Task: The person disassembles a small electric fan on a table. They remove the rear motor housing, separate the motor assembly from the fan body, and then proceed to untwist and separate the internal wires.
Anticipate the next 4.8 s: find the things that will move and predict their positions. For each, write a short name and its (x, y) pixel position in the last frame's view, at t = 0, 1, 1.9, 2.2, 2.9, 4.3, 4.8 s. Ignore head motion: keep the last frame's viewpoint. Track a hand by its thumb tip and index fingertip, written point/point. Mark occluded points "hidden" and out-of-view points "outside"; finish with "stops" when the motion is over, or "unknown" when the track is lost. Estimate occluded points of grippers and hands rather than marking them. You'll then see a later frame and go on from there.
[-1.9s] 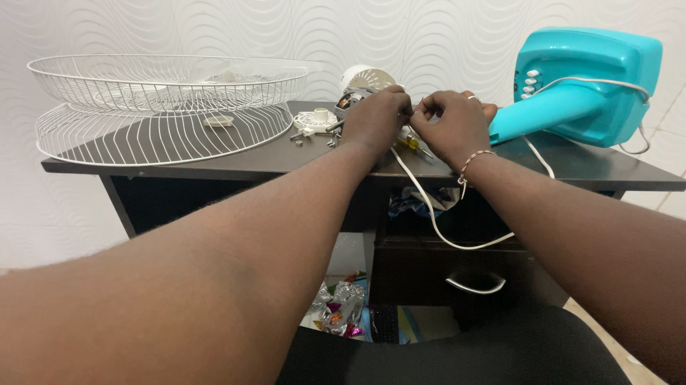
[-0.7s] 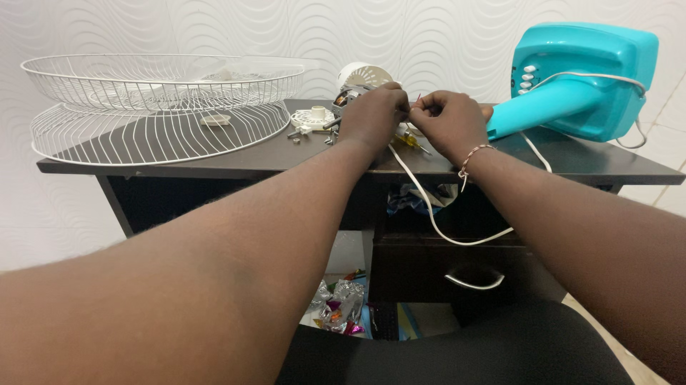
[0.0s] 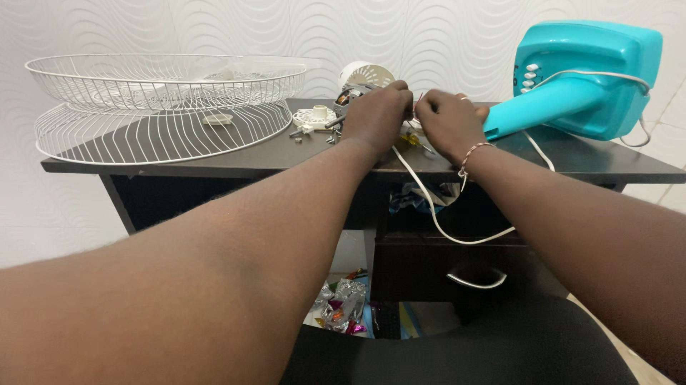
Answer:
right hand: (422, 106)/(422, 116) (412, 112)/(419, 115) (411, 118)/(418, 112) (411, 114)/(417, 112) (421, 108)/(419, 119) (416, 114)/(421, 107) (412, 112)/(414, 113)

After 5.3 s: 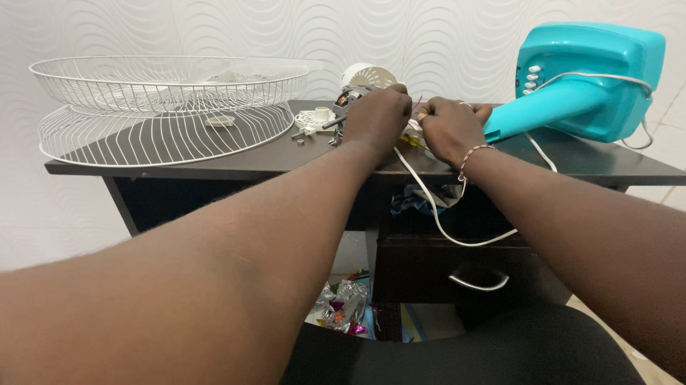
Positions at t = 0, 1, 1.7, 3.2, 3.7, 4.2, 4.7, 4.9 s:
left hand: (406, 113)/(403, 118) (403, 111)/(403, 113) (401, 111)/(403, 111) (415, 105)/(404, 104) (412, 111)/(405, 105) (407, 107)/(404, 102) (407, 108)/(408, 104) (412, 113)/(407, 109)
right hand: (419, 113)/(419, 121) (412, 117)/(418, 113) (412, 118)/(416, 112) (407, 113)/(417, 111) stops

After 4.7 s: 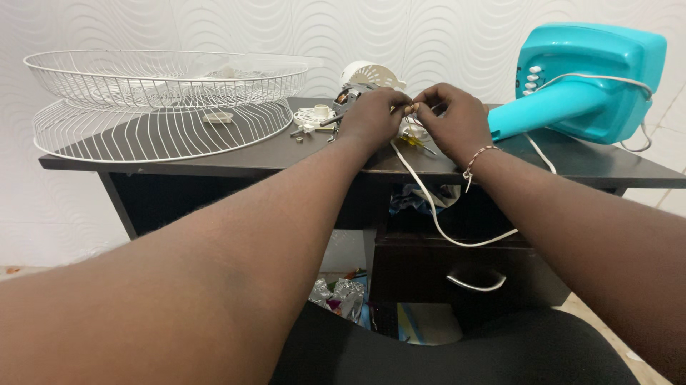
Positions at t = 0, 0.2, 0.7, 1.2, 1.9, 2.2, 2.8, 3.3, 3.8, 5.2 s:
left hand: (407, 108)/(408, 104) (412, 113)/(407, 109) (411, 114)/(407, 112) (412, 112)/(409, 110) (408, 123)/(411, 117) (413, 117)/(410, 115) (412, 112)/(409, 110) stops
right hand: (416, 107)/(420, 104) (417, 108)/(422, 109) (425, 106)/(428, 107) (415, 114)/(422, 110) (418, 111)/(421, 121) (420, 111)/(425, 114) (418, 108)/(422, 111) (422, 107)/(424, 115) (415, 116)/(423, 113) (432, 112)/(432, 109)

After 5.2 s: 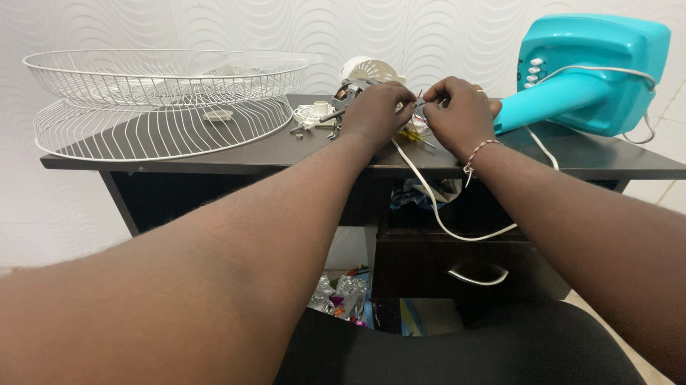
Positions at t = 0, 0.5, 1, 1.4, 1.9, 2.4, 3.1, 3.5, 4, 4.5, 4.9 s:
thin coloured fan motor wires: (418, 105) (419, 104) (413, 106) (413, 104) (421, 95) (424, 97) (422, 96) (412, 98) (405, 105) stops
left hand: (414, 105)/(412, 103) (404, 106)/(406, 102) (394, 95)/(398, 89) (395, 96)/(397, 90) (402, 98)/(401, 93) (406, 89)/(405, 87) (419, 91)/(414, 85) (409, 87)/(401, 85) (401, 93)/(393, 93) stops
right hand: (431, 106)/(431, 103) (436, 109)/(435, 107) (418, 117)/(427, 119) (419, 115)/(426, 114) (439, 99)/(443, 96) (442, 94)/(449, 84) (435, 92)/(440, 77) (421, 97)/(414, 81) (417, 100)/(410, 95) (400, 106)/(405, 95) (403, 106)/(406, 96)

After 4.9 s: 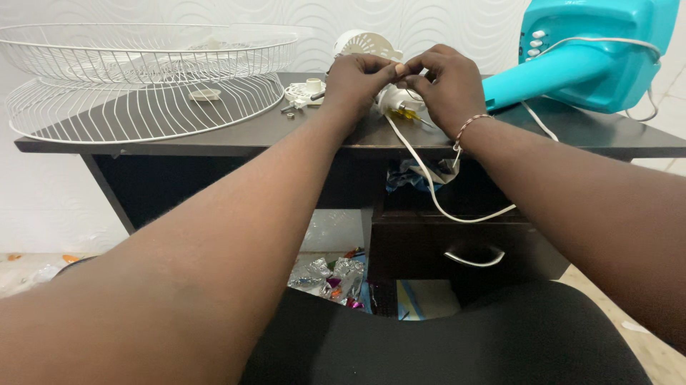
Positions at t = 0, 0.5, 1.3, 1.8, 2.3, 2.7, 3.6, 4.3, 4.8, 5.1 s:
left hand: (402, 67)/(396, 69) (390, 62)/(389, 56) (401, 75)/(389, 80) (402, 73)/(391, 71) (402, 75)/(391, 76) (398, 70)/(384, 71) (409, 80)/(398, 76) (400, 74)/(388, 80) (392, 69)/(386, 78) (404, 78)/(395, 70)

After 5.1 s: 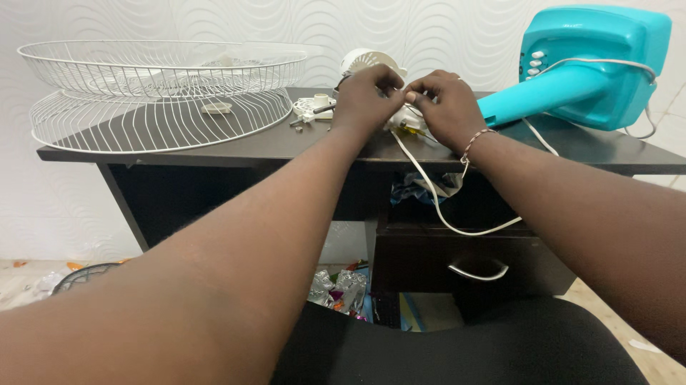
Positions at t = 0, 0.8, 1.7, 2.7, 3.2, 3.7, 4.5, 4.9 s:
left hand: (405, 95)/(396, 86) (402, 100)/(389, 98) (406, 96)/(400, 90) (399, 103)/(390, 108) (394, 96)/(385, 95) (400, 102)/(387, 106) (403, 102)/(389, 106) (400, 101)/(392, 103)
right hand: (408, 98)/(408, 95) (408, 102)/(406, 99) (406, 101)/(409, 97) (405, 107)/(410, 99) (402, 101)/(410, 101) (407, 109)/(411, 102) (416, 100)/(422, 89) (421, 100)/(418, 83)

